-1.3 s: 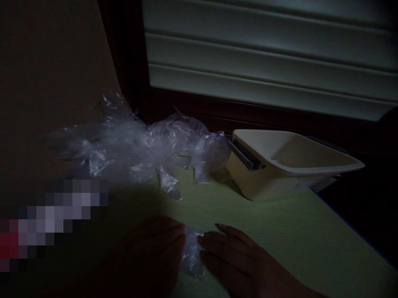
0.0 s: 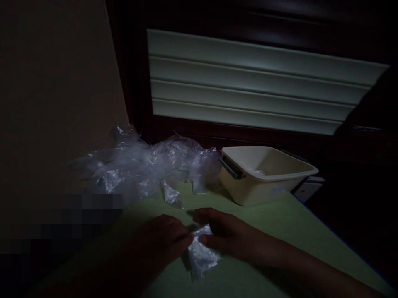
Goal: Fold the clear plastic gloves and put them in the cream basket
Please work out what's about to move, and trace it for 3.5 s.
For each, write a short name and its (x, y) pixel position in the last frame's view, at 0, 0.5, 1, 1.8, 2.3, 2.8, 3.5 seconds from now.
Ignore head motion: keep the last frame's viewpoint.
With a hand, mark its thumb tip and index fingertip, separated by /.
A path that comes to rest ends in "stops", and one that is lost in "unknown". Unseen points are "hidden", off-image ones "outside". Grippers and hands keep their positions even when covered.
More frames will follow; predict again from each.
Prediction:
clear plastic glove: (201, 252) (202, 251) (198, 245) (189, 251) (167, 264) (165, 265) (216, 192)
left hand: (187, 239)/(190, 243) (179, 235)/(193, 227) (186, 234)/(185, 239) (86, 244)/(102, 238) (88, 252)/(97, 238) (82, 253)/(95, 229) (187, 212)/(193, 216)
right hand: (199, 241)/(191, 218) (202, 242)/(207, 240) (203, 240)/(203, 233) (191, 241)/(198, 245) (163, 251)/(174, 257) (164, 251)/(174, 256) (223, 184)/(218, 185)

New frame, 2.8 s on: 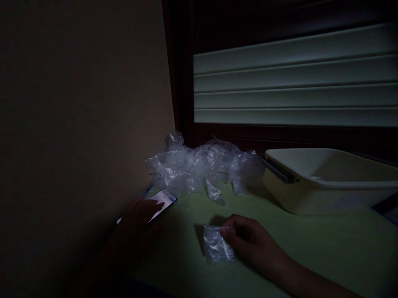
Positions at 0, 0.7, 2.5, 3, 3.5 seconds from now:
clear plastic glove: (218, 243) (265, 188) (287, 181) (285, 184) hidden
left hand: (158, 221)/(163, 206) (237, 202)/(241, 208) unknown
right hand: (217, 231)/(224, 240) (274, 181)/(266, 183) (291, 182)/(293, 179) (294, 188)/(291, 182) (294, 191)/(294, 194)

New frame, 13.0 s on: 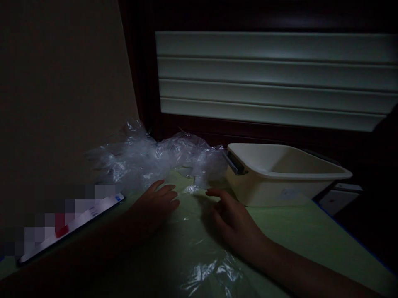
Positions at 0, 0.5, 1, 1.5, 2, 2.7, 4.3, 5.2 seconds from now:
clear plastic glove: (200, 244) (203, 244) (205, 247) (207, 247) (206, 249) (199, 247) (187, 239) (188, 243)
left hand: (170, 206)/(176, 207) (173, 205)/(173, 210) (183, 239)/(195, 209) (180, 242)/(194, 212) (183, 242)/(195, 212) (187, 230)/(192, 200) (151, 297)/(167, 276) (148, 296)/(164, 282)
right hand: (213, 211)/(205, 195) (218, 207)/(207, 204) (223, 206)/(216, 211) (233, 213)/(228, 218) (239, 228)/(220, 224) (204, 231)/(200, 208) (179, 282)/(172, 276) outside

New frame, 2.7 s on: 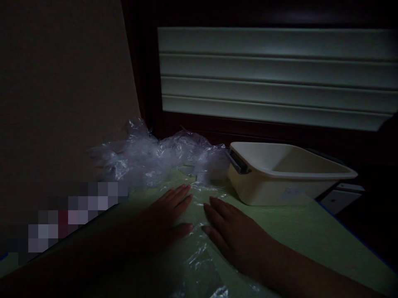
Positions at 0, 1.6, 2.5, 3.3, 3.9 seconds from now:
clear plastic glove: (200, 244) (189, 237) (190, 240) (192, 252) (192, 250)
left hand: (189, 227)/(193, 198) (153, 292)/(169, 272) (150, 292)/(167, 279) (161, 271)/(161, 278) (157, 271)/(156, 278)
right hand: (206, 229)/(202, 206) (181, 279)/(175, 273) outside (184, 255)/(184, 274) (185, 250)/(182, 259)

